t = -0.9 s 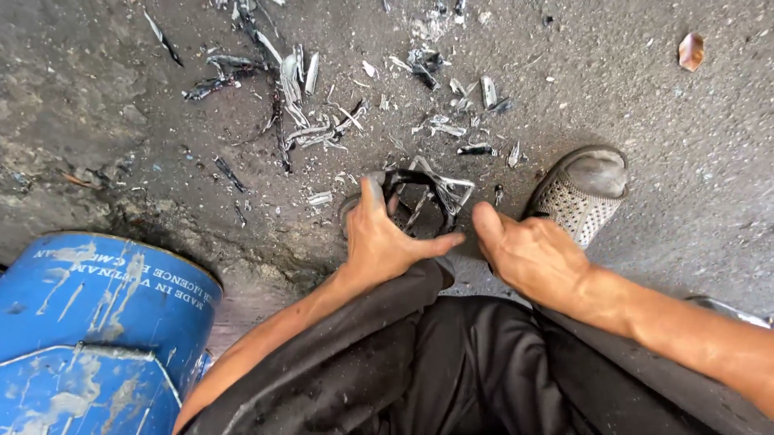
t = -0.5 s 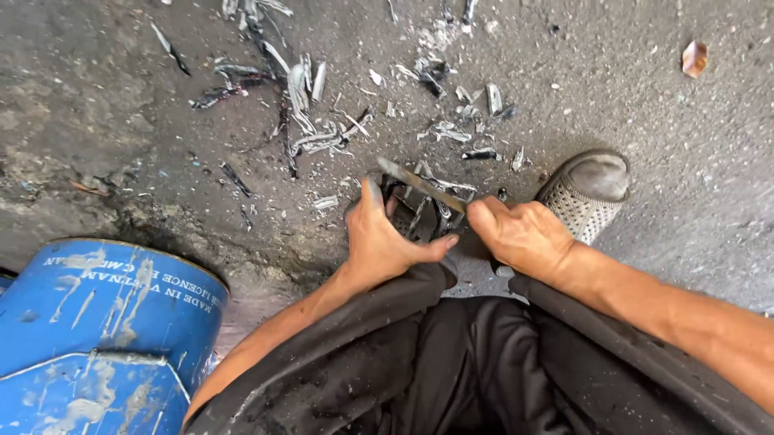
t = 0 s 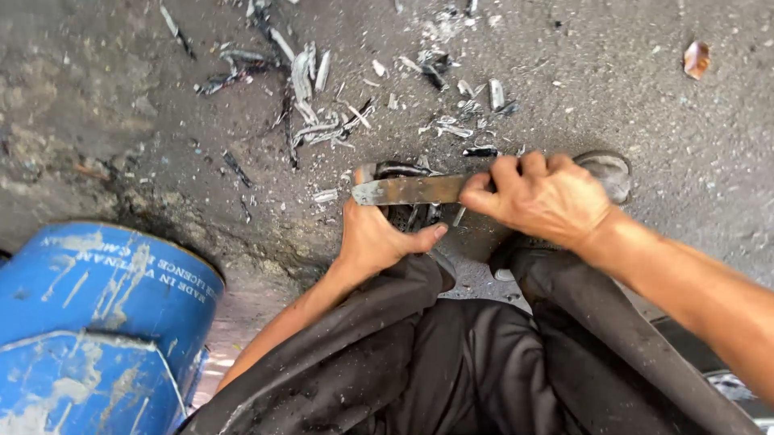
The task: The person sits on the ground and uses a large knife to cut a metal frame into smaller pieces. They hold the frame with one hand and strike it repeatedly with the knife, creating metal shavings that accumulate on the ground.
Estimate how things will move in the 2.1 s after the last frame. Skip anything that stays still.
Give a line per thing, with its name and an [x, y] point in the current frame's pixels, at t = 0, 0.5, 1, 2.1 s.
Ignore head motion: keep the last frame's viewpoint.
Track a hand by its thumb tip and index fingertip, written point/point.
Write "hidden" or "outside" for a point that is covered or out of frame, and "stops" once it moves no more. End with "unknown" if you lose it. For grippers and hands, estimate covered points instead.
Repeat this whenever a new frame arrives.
large knife: [421, 190] [468, 128] [442, 170] [447, 169]
black metal frame: [414, 208] [423, 195] [412, 193] [415, 207]
left hand: [442, 229]/[398, 176] [446, 226]/[392, 174] [441, 227]/[391, 174] [411, 199]/[399, 180]
right hand: [497, 188]/[486, 177] [499, 192]/[516, 178] [472, 233]/[487, 219] [485, 230]/[501, 222]

